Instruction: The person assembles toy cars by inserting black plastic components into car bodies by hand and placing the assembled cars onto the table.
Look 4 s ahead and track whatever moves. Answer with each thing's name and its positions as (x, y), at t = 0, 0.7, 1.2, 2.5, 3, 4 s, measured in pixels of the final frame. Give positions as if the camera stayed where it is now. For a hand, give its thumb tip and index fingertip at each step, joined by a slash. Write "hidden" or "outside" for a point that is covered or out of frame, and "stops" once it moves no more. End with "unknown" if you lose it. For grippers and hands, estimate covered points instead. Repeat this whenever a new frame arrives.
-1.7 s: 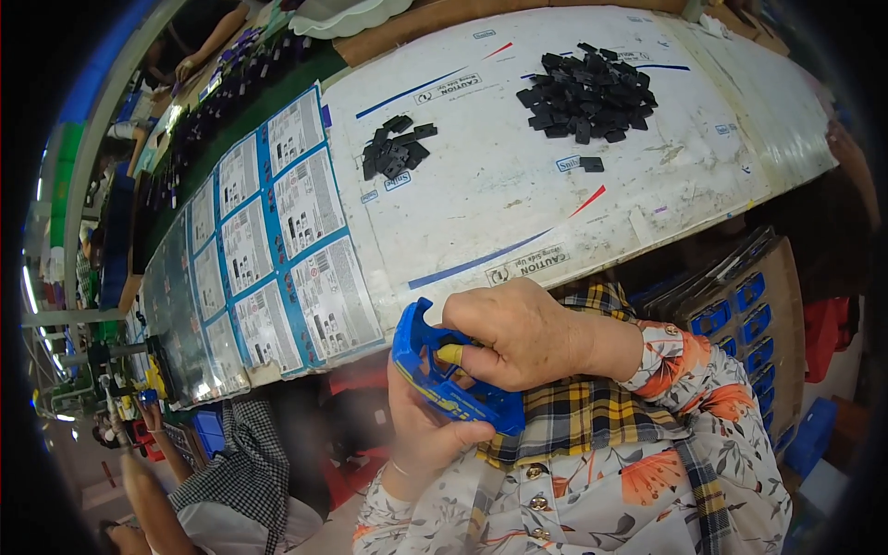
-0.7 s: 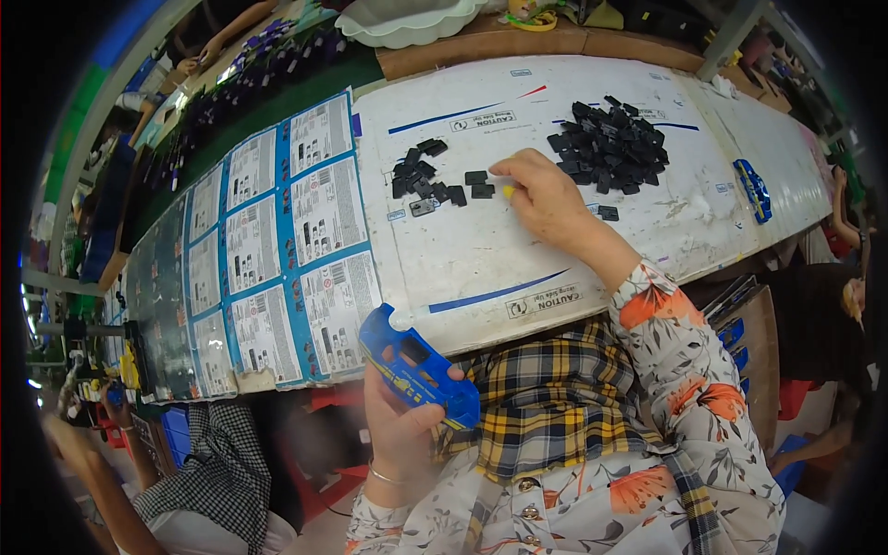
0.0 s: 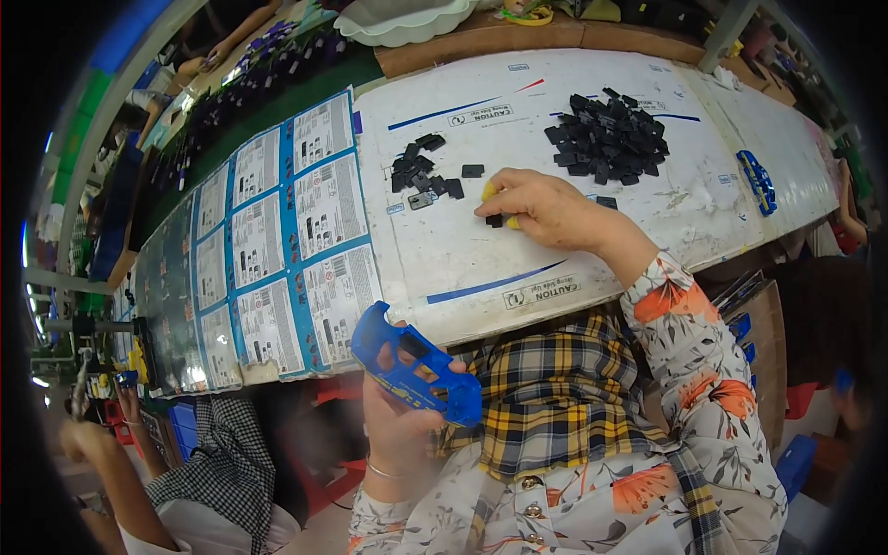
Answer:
blue toy car body: (416, 369) (413, 398) (440, 411) (447, 369) (444, 350) (243, 315)
small black plastic piece: (494, 219) (469, 364) hidden hidden hidden hidden
left hand: (443, 419)/(403, 328) (473, 409)/(390, 343) (466, 417)/(412, 395) (497, 402)/(436, 331) (466, 382)/(421, 318) (258, 326)/(220, 299)
right hand: (512, 219)/(486, 213) (482, 343)/(460, 345) (475, 394)/(463, 397) (489, 409)/(489, 389) (461, 364)/(447, 345) (755, 198)/(767, 183)

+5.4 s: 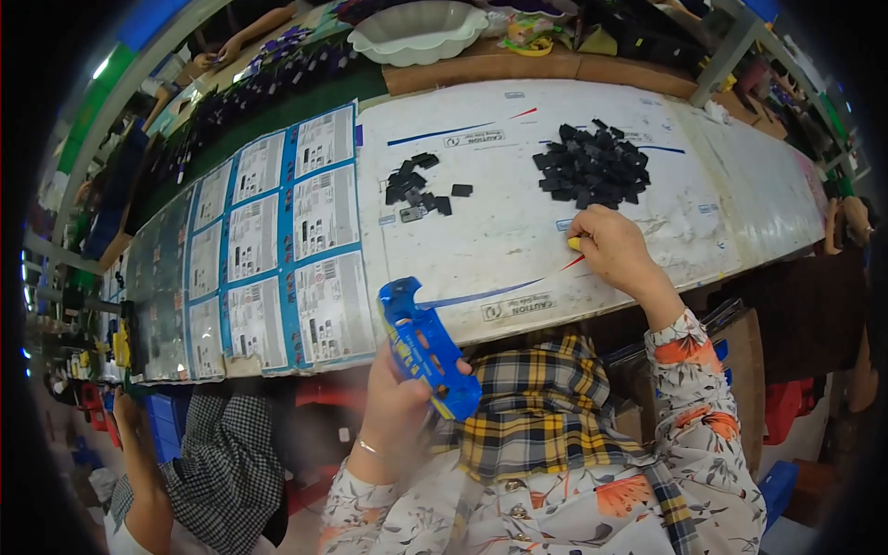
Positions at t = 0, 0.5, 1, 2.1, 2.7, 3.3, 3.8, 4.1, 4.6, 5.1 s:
blue toy car body: (427, 350) (459, 343) (464, 353) (427, 370) (377, 363) (390, 371) (387, 383) (388, 393) (417, 402) (416, 408)
small black plastic piece: (462, 190) (462, 190) (462, 190) (462, 190) (475, 210) (481, 235) (467, 259) (455, 278) hidden hidden
left hand: (426, 386)/(428, 331) (431, 368)/(445, 322) (448, 388)/(448, 333) (451, 425)/(412, 339) (404, 411)/(364, 335) (424, 423)/(377, 339) (428, 417)/(379, 342) (430, 416)/(368, 351) (431, 427)/(395, 391) (417, 426)/(386, 384)
right hand: (583, 238)/(577, 234) (440, 335)/(435, 333) (452, 338)/(441, 332) (437, 352)/(437, 339) (487, 216)/(472, 202) (495, 236)/(471, 228) (477, 220)/(463, 209) (470, 281)/(453, 270) (449, 409)/(434, 407) (452, 437)/(443, 434)

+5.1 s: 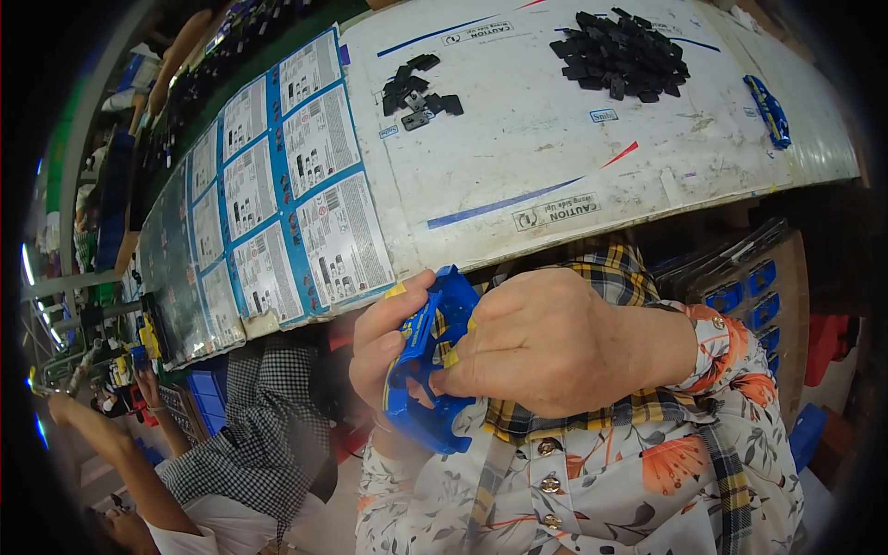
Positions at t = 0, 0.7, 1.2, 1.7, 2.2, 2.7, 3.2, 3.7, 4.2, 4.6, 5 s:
blue toy car body: (430, 361) (436, 316) (454, 250) (237, 271) stops
blue toy car body: (767, 112) (767, 112) (767, 112) (764, 103) (715, 66) (449, 256) (452, 261) (481, 252) (478, 264) (475, 287) (476, 282)
left hand: (442, 374)/(395, 329) (508, 365)/(425, 276) (478, 323)/(414, 244) (248, 275)/(219, 264) (348, 261)/(318, 214) (448, 304)/(435, 219) (435, 321)/(429, 228) (459, 287)/(476, 231) (464, 293)/(475, 231) (478, 328)/(471, 246) (463, 315)/(471, 247)
right hand: (486, 383)/(474, 381) (492, 359)/(500, 342) (478, 300)/(468, 280) (762, 125)/(782, 107) (743, 112)/(723, 95) (571, 171)/(552, 167) (616, 105)/(613, 85) (502, 214)/(487, 199) (478, 235)/(475, 233) (481, 256)/(477, 245) (480, 246)/(471, 239)

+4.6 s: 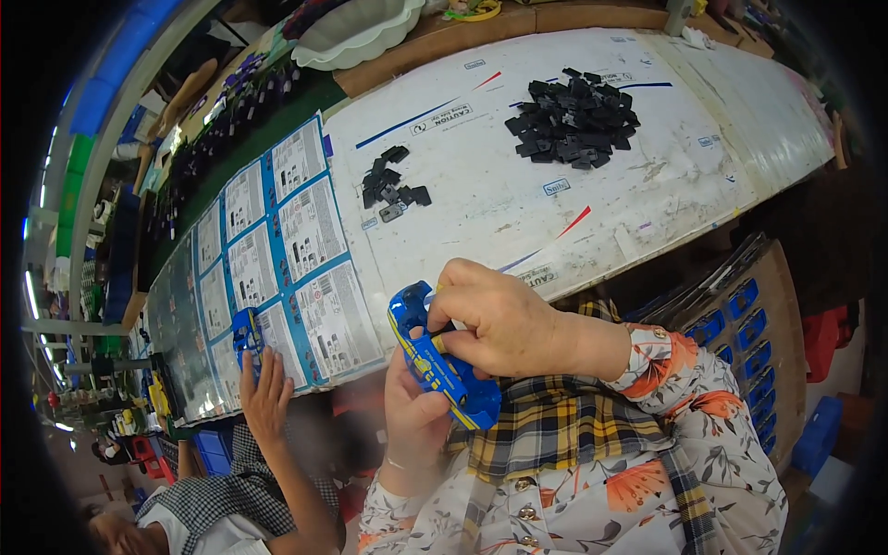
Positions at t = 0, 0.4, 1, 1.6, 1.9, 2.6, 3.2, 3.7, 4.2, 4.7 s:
blue toy car body: (441, 361) (444, 356) (438, 371) (427, 362) (419, 341) (376, 353) (374, 385) (389, 409) (402, 418) (397, 416)
small black plastic piece: (420, 196) (420, 196) (420, 196) (420, 196) (420, 196) (457, 230) (444, 238) hidden hidden hidden
left hand: (445, 394)/(442, 324) (434, 384)/(444, 324) (456, 412)/(431, 336) (411, 390)/(384, 334) (419, 367)/(399, 326) (409, 382)/(379, 329) (439, 409)/(372, 342) (443, 416)/(377, 398) (436, 416)/(388, 408) (397, 423)/(380, 382)
right hand: (449, 333)/(444, 325) (446, 326)/(439, 320) (453, 343)/(452, 322) (412, 355)/(421, 332) (470, 223)/(453, 206) (470, 219)/(465, 207) (472, 233)/(448, 227) (452, 382)/(428, 378) (464, 419)/(442, 422) (442, 455)/(436, 440)

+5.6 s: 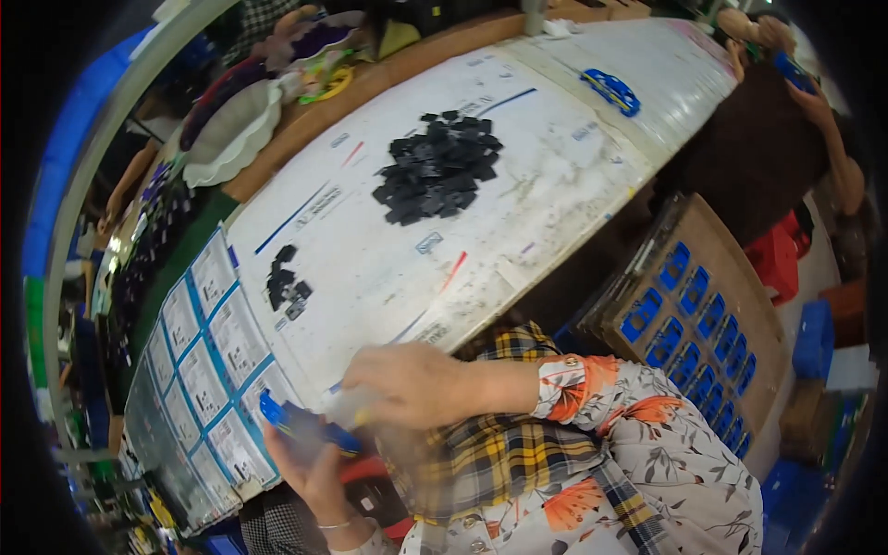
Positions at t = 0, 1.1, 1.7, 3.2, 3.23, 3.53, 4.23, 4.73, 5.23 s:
blue toy car body: (308, 426) (229, 440) stops
blue toy car body: (610, 92) (612, 89) (432, 237) (301, 444) (300, 445) (307, 446) (307, 440) (314, 443) (303, 483)
small black plastic piece: hidden hidden hidden (390, 293) (388, 292) (379, 298) (393, 323) (404, 343) (345, 448)
left hand: (328, 447)/(274, 410) (319, 449)/(301, 435) (398, 386)/(358, 328) (328, 478)/(313, 420) (327, 480)/(313, 421) (340, 480)/(310, 419) (346, 471)/(317, 407) (385, 452)/(312, 399) (352, 482)/(299, 451)
right hand: (373, 410)/(361, 388) (618, 106)/(635, 88) (503, 225)/(471, 247) (412, 283)/(401, 275) (411, 278)/(398, 269) (392, 295)/(375, 291) (398, 309)/(386, 317) (409, 333)/(394, 331) (360, 436)/(340, 439)

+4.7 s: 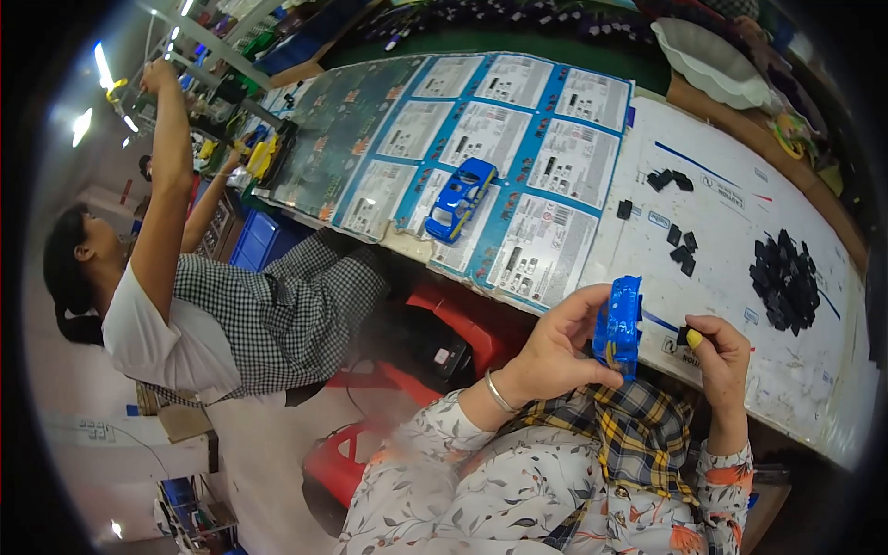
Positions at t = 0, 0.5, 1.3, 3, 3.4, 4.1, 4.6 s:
blue toy car body: (620, 329) (593, 360) (621, 378) (619, 336) (618, 338) (622, 341) (621, 361)
small black plastic piece: (683, 336) (618, 356) hidden hidden hidden hidden hidden
left hand: (615, 387)/(623, 289) (597, 385)/(603, 317) (620, 385)/(634, 343) (604, 355)/(621, 306) (606, 348)/(621, 315) (618, 335)/(631, 318) (623, 391)/(618, 317)
right hand: (693, 337)/(688, 323) (635, 362)/(629, 348) (639, 406)/(633, 400) (751, 275)/(748, 260) (745, 281)/(744, 272) (643, 328)/(635, 317) (641, 349)/(649, 330)

